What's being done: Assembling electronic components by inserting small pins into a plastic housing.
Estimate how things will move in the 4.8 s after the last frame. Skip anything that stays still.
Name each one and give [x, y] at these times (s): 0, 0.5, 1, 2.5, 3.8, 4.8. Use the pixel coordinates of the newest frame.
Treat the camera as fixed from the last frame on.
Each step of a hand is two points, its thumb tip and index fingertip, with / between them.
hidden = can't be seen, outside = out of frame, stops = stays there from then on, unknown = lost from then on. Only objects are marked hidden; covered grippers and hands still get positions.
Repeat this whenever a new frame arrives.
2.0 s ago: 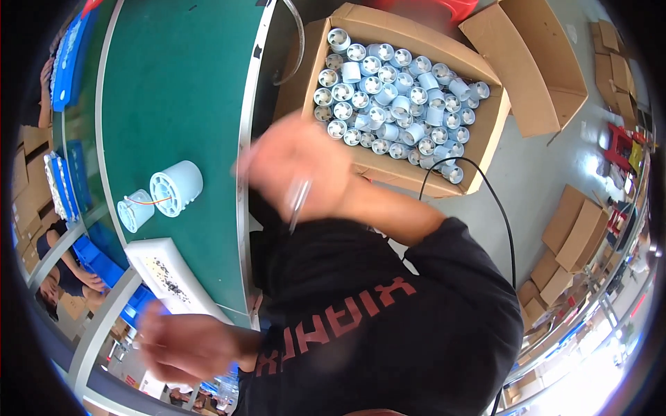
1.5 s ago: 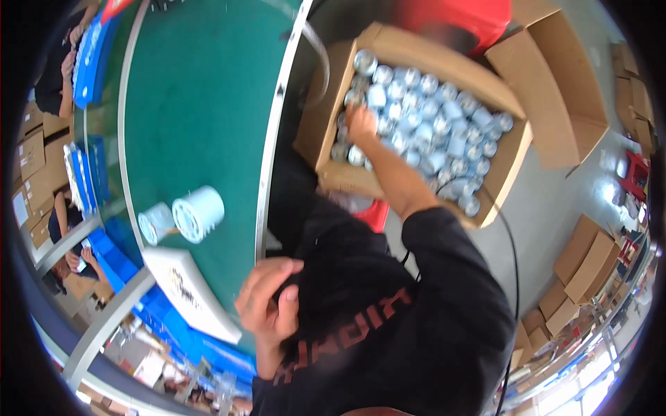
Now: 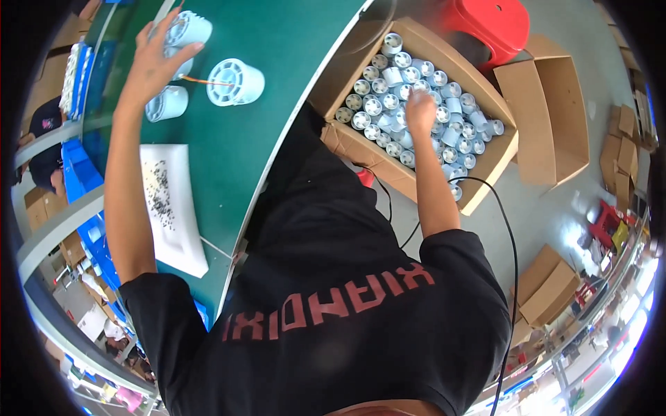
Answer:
white pen-shaped insertion tool: [267, 52] [308, 94] [353, 145] [396, 75] hidden hidden
pair of light blue housings: hidden hidden [246, 101] [186, 69] stops
pair of light blue housings: hidden hidden hidden [334, 41] [245, 60] [240, 51]
left hand: [190, 44]/[173, 11] [163, 155]/[135, 116] [306, 62]/[279, 4] [379, 21]/outside [266, 88]/[257, 40] [287, 91]/[261, 29]
right hand: [406, 92]/[412, 89] [371, 121]/[378, 120] [326, 113]/[337, 102] [363, 54]/[372, 39] [405, 136]/[416, 119] [405, 117]/[418, 111]

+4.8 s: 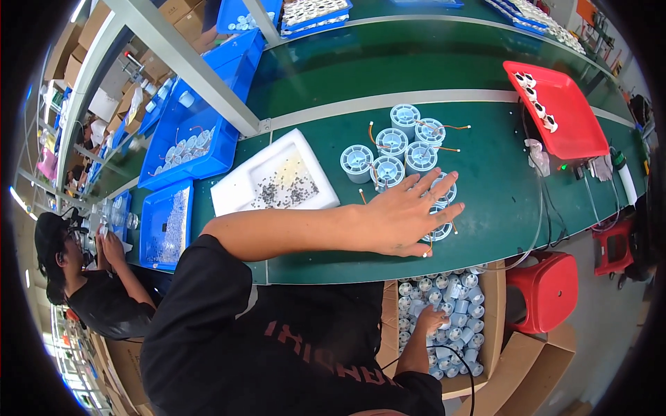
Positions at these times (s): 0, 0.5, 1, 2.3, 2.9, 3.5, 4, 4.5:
white pen-shaped insertion tool: hidden hidden hidden hidden [487, 345] [515, 223] [509, 171] hidden
light blue wired housing: hidden hidden hidden hidden [490, 321] [346, 129] [334, 127] [189, 224]
light blue wired housing: hidden hidden hidden hidden [509, 327] [487, 180] [478, 176] [457, 164]
left hand: [426, 250]/[458, 206] [419, 237]/[450, 196] [422, 236]/[452, 193] [424, 239]/[451, 195] [437, 270]/[468, 223] [360, 153]/[354, 113] [333, 148]/[329, 104] [171, 229]/[188, 204]
right hand: [432, 307]/[444, 311] [430, 318]/[438, 312] [429, 313]/[434, 312] [445, 321]/[455, 318] [491, 328]/[494, 327] [488, 208]/[504, 206] [487, 168]/[505, 170] [499, 141]/[517, 140]

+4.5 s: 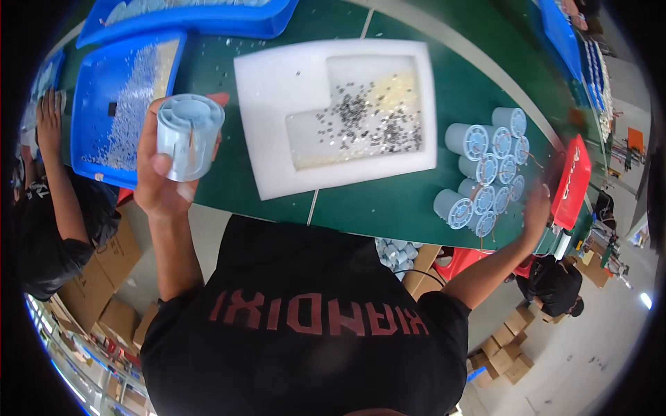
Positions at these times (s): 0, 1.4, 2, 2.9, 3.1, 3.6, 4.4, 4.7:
white pen-shaped insertion tool: hidden [380, 163] [375, 159] [364, 173] [351, 180] [317, 166] [271, 189] [273, 174]
light blue wired housing: [189, 135] [248, 133] [252, 133] [279, 121] [286, 136] [271, 142] [253, 103] [259, 108]
left hand: [156, 159]/[180, 84] [186, 123]/[233, 99] [185, 124]/[234, 101] [245, 132]/[258, 111] [251, 143]/[267, 125] [252, 153]/[251, 139] [247, 130]/[194, 62] [261, 124]/[226, 69]
right hand: [536, 180]/[540, 182] [349, 146]/[360, 137] [340, 152]/[362, 131] [357, 178]/[366, 156] [343, 186]/[354, 163] [322, 181]/[320, 171] [299, 169]/[281, 129] [286, 178]/[269, 111]

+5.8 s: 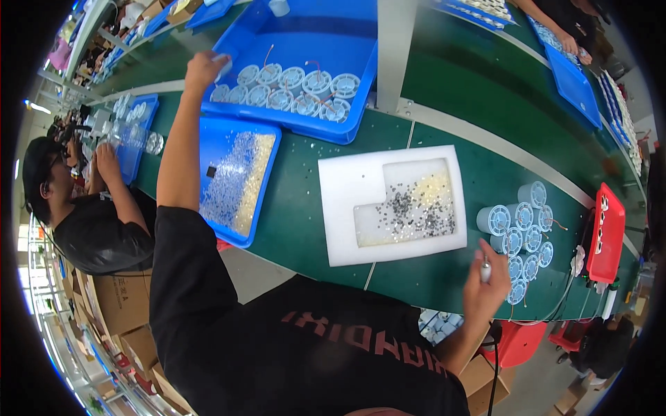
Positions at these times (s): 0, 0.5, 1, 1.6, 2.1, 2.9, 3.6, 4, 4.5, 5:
white pen-shaped insertion tool: [486, 269] [488, 291] [472, 288] [425, 226] [414, 245] [422, 246] [413, 239] [417, 253] [392, 257] [389, 256]
light blue wired housing: hidden [483, 274] [425, 269] [308, 217] [324, 229] [324, 230] [323, 225] [334, 210] [351, 220] [344, 218]
left hand: [228, 51]/[215, 55] [247, 43]/[236, 40] [373, 282]/[386, 219] [273, 201]/[316, 187] [288, 205]/[331, 194] [287, 205]/[331, 194] [285, 199]/[331, 193] [312, 205]/[326, 196] [338, 219]/[338, 208] [328, 216]/[333, 206]
right hand: [474, 260]/[482, 247] [481, 288]/[498, 278] [427, 287]/[441, 271] [410, 276]/[404, 215] [388, 237]/[392, 226] [397, 238]/[402, 230] [405, 237]/[423, 231] [414, 260]/[417, 242] [396, 262]/[398, 244] [392, 265]/[397, 244]

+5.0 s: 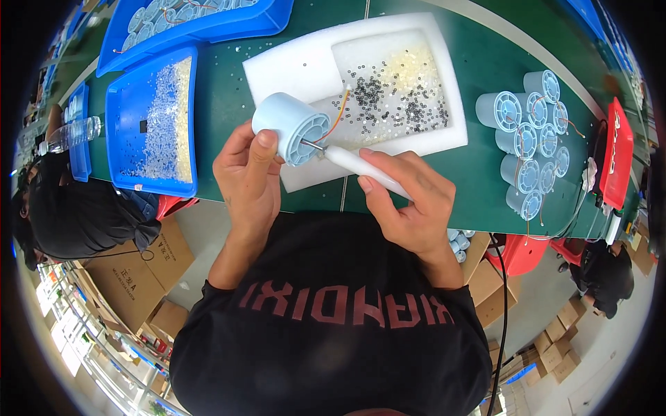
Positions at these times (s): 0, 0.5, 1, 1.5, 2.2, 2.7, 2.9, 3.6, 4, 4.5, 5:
white pen-shaped insertion tool: [362, 168] [329, 159] [333, 133] [330, 173] [466, 131] [505, 143] [480, 183] [421, 158] [394, 156] [407, 158] [411, 164]
light blue wired housing: [290, 128] [287, 128] [281, 112] [285, 99] outside outside hidden hidden hidden hidden hidden
light blue wired housing: [498, 110] [498, 110] [498, 110] [498, 110] [498, 110] [500, 113] [439, 108] [255, 142] [257, 141] [251, 141] [248, 141]
left hand: [263, 132]/[273, 116] [272, 143]/[267, 128] [290, 138]/[253, 98] [287, 119]/[256, 76] outside outside [260, 29]/outside [206, 128]/[256, 105] [206, 124]/[271, 106] [204, 129]/[265, 108] [202, 129]/[256, 100]
right hand: [369, 179]/[369, 150] [345, 180]/[344, 149] [335, 136]/[321, 111] [329, 185]/[292, 129] [454, 131]/[460, 101] [493, 132]/[507, 122] [437, 149]/[461, 131] [389, 162]/[383, 126] [360, 146]/[370, 134] [369, 146]/[382, 137] [377, 149]/[389, 145]

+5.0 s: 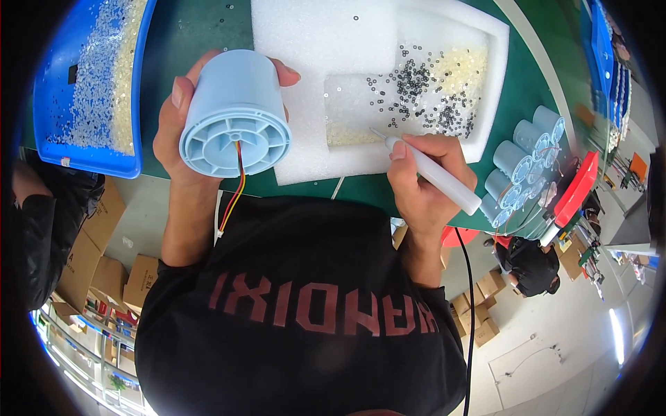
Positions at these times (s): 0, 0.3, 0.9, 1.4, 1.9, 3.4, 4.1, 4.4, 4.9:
white pen-shaped insertion tool: [431, 174] [426, 172] [430, 151] [439, 139] [455, 140] [473, 224] [380, 202] [375, 206] [399, 234]
light blue wired housing: [236, 113] [238, 114] [241, 115] [243, 124] [228, 150] hidden [190, 177] [189, 178] [252, 239]
left hand: [156, 87]/[257, 47] [152, 88]/[257, 54] [153, 92]/[253, 74] [163, 102]/[259, 78] [166, 118]/[246, 102] [245, 171]/[235, 170] [151, 145]/[204, 123] [149, 149]/[200, 124] [283, 226]/[298, 199]
right hand: [394, 143]/[410, 144] [393, 141]/[405, 139] [395, 126]/[413, 117] [423, 137]/[470, 135] [446, 145]/[464, 135] [445, 207]/[451, 198] [342, 188]/[360, 180] [336, 189]/[353, 182] [363, 220]/[376, 211]

